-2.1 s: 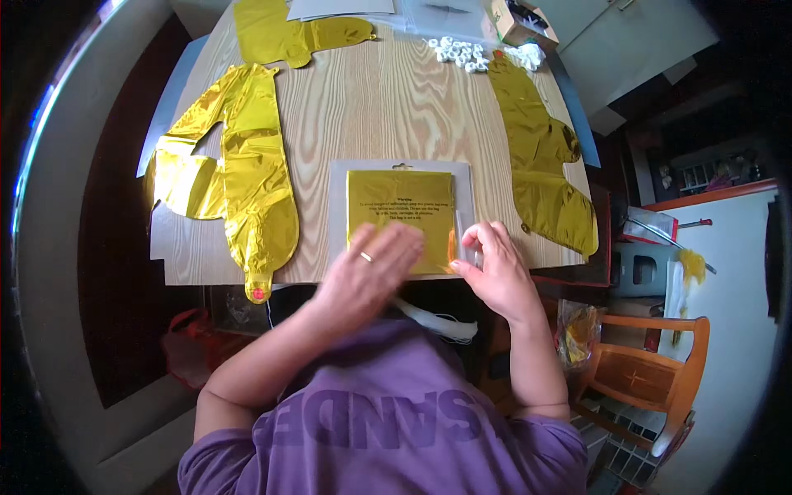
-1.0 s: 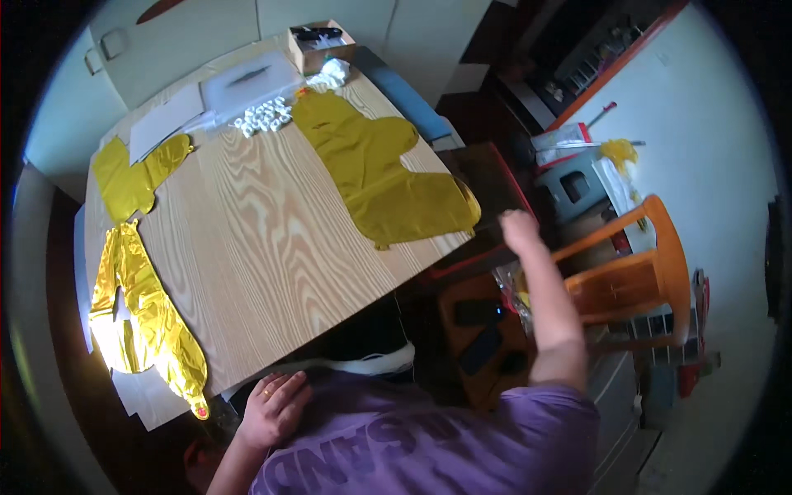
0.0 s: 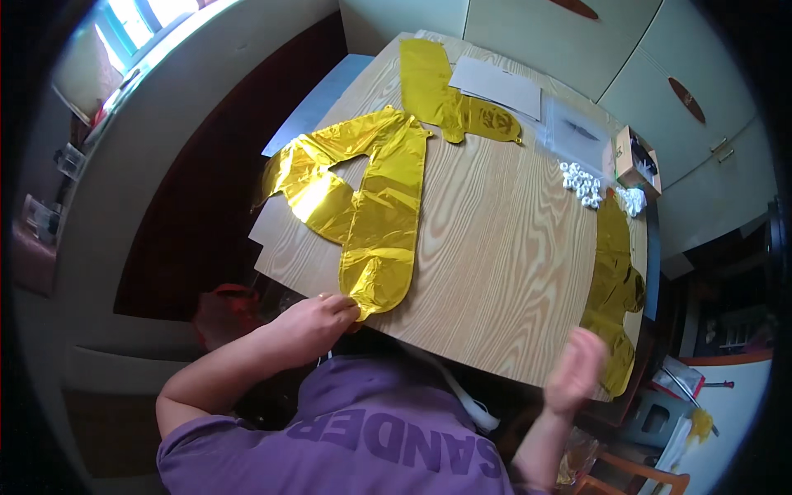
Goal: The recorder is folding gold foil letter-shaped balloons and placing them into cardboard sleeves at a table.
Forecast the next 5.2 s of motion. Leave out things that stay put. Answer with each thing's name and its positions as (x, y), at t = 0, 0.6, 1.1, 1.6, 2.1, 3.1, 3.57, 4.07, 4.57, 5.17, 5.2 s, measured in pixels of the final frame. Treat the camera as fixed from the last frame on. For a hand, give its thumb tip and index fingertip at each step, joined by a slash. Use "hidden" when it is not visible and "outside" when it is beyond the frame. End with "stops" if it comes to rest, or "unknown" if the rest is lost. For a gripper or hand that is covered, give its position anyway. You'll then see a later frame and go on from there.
gold foil letter A balloon: (369, 200) (360, 204) (366, 186) (370, 164) (348, 147) (150, 124) (111, 79) (443, 197) (530, 237) (489, 276) (477, 283)
left hand: (344, 330)/(357, 315) (363, 283)/(346, 282) (352, 253)/(353, 248) (345, 218)/(339, 145) (307, 123)/(303, 131) (96, 91)/(94, 102) unknown
right hand: (573, 345)/(574, 335) (375, 317)/(381, 303) (373, 304)/(378, 290) (380, 265)/(396, 246) (380, 254)/(392, 209) (385, 200)/(402, 162) (374, 193)/(393, 153) (540, 243)/(509, 239) (586, 247)/(591, 259) (469, 389)/(463, 367) (451, 395)/(443, 376)

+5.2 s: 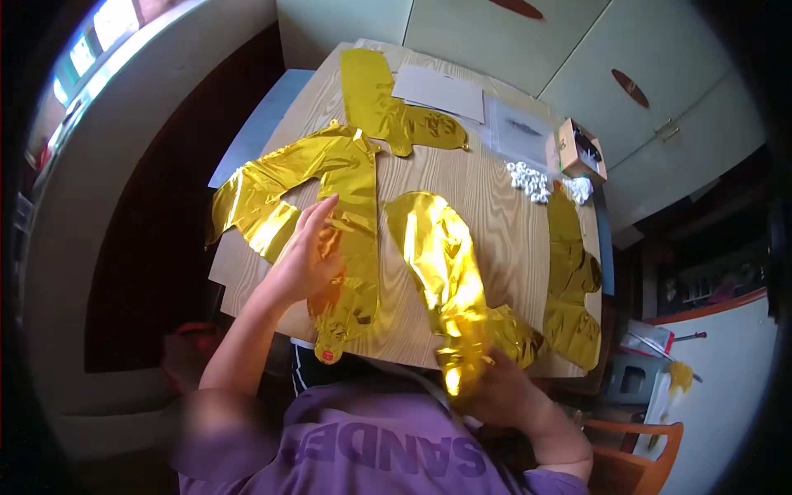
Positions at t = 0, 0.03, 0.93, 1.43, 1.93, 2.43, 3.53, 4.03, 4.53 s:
gold foil letter A balloon: (455, 285) (444, 293) (379, 335) (416, 380) (416, 290) (454, 277) (370, 294) stops
gold foil letter balloon with lobed edge: (572, 278) (572, 278) (572, 278) (572, 278) (572, 278) (572, 278) (633, 337) (664, 302) (456, 289)
left hand: (342, 255)/(340, 196) (336, 257)/(338, 198) (316, 346)/(321, 333) (341, 341)/(346, 331) (376, 231)/(369, 225) (435, 272)/(447, 226) (547, 286)/(553, 242) (540, 246)/(541, 221) (400, 266)/(409, 233)
right hand: (457, 392)/(449, 374) (442, 401)/(431, 385) (413, 406)/(407, 397) (490, 384)/(488, 378) (511, 250)/(513, 246) (511, 315)/(516, 310) (632, 346)/(637, 340) (664, 295)/(663, 292) (448, 221)/(461, 220)

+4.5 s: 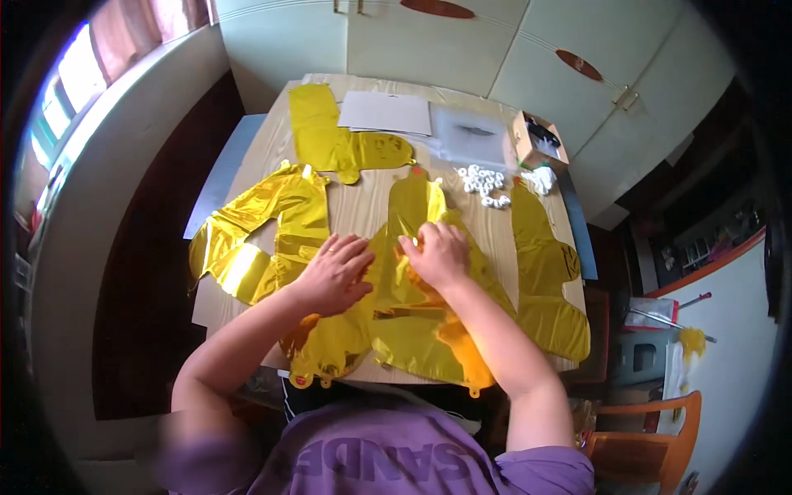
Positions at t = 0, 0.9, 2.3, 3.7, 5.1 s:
gold foil letter balloon with lobed edge: (427, 303) (414, 236) stops
gold foil letter L balloon: (332, 146) (339, 145) (342, 142) (300, 75) (507, 155)
left hand: (366, 288)/(370, 256) (347, 186)/(355, 181) (354, 169)/(358, 158) (292, 52)/(280, 55) (301, 115)/(275, 95)
right hand: (408, 238)/(423, 235) (386, 184)/(388, 175) (366, 167)/(367, 158) (363, 138)/(388, 111) (573, 183)/(561, 159)

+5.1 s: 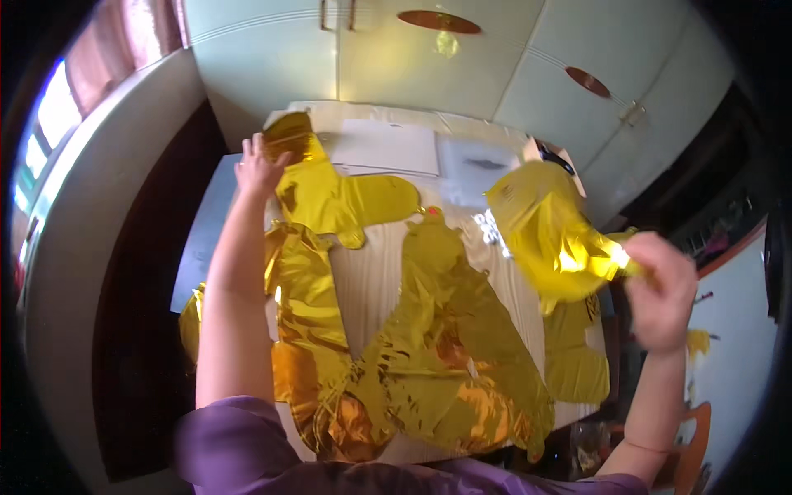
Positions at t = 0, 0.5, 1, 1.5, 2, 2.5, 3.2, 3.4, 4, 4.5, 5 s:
gold foil letter L balloon: (557, 235) (525, 354) (532, 368) (445, 364) (435, 360) (439, 386) (452, 390) (453, 392) (458, 403) (444, 400) (448, 404)
left hand: (288, 155)/(256, 131) (404, 359)/(416, 321) (404, 385)/(408, 346) (338, 355)/(322, 310) (423, 368)/(430, 326) (414, 381)/(429, 339) (428, 391)/(444, 349) (432, 395)/(447, 352) (433, 402)/(457, 368) (419, 404)/(459, 368) (382, 397)/(462, 371)
right hand: (629, 271)/(623, 249) (583, 334)/(585, 322) (549, 445)/(558, 441) (475, 441)/(478, 439) (468, 444)/(470, 437) (497, 459)/(487, 464) (500, 438)/(487, 446) (499, 441)/(488, 448) (502, 438)/(498, 438) (438, 461)/(446, 450) (453, 470)/(480, 425)

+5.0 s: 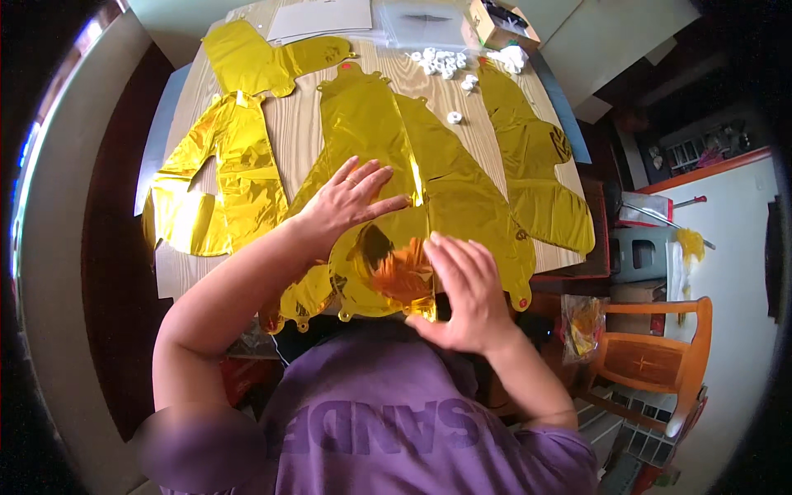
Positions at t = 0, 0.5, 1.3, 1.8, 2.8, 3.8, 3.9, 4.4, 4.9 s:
gold foil letter balloon with lobed edge: (356, 92) (356, 92) (356, 92) (356, 92) (356, 92) (376, 161) (387, 167) (394, 170) (397, 149)
gold foil letter L balloon: (390, 225) (408, 232) (396, 228) (400, 235) (399, 234) (400, 221) stops
left hand: (331, 243)/(408, 197) (387, 240)/(405, 194) (400, 253)/(427, 220) (396, 269)/(429, 216) (426, 244)/(448, 221) (400, 220)/(413, 167) (376, 218)/(381, 163) (369, 209)/(374, 163) (400, 238)/(408, 177)
right hand: (411, 314)/(427, 245) (478, 264)/(471, 256) (436, 284)/(444, 263) (457, 263)/(452, 242) (441, 268)/(436, 241) (461, 295)/(450, 274) (464, 301)/(453, 282) (458, 301)/(449, 281) (457, 321)/(448, 271)

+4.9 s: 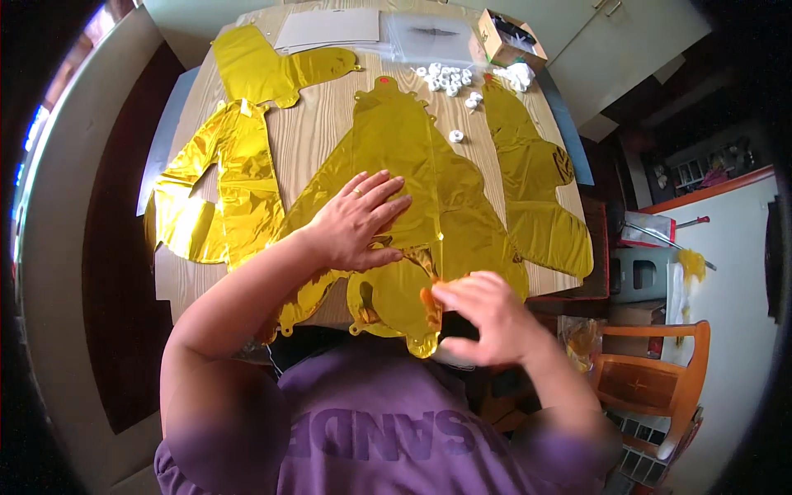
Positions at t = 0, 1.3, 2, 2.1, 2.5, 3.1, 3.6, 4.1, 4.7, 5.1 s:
gold foil letter A balloon: (468, 223) (468, 223) (468, 223) (468, 223) (468, 223) (468, 223) (468, 223) (462, 229) (417, 249) (394, 250)
gold foil letter balloon with lobed edge: (396, 167) (390, 153) (394, 156) (394, 156) (383, 133) stops
gold foil letter L balloon: (398, 233) (400, 234) (405, 238) (405, 238) (394, 236) (394, 236) (395, 237) (394, 242) (371, 246) (355, 245)
left hand: (394, 256)/(405, 196) (399, 256)/(404, 197) (399, 257)/(402, 193) (399, 255)/(403, 193) (342, 224)/(348, 179) (338, 243)/(342, 198) (409, 194)/(426, 164) (407, 194)/(417, 170) (403, 191)/(415, 167) (395, 184)/(411, 166)
right hand: (446, 343)/(440, 292) (428, 195)/(422, 165) (436, 194)/(429, 163) (436, 196)/(428, 163) (430, 198)/(425, 163) (429, 198)/(422, 162) (426, 205)/(423, 156) (517, 285)/(534, 297) (393, 302)/(410, 299) (434, 226)/(437, 198)

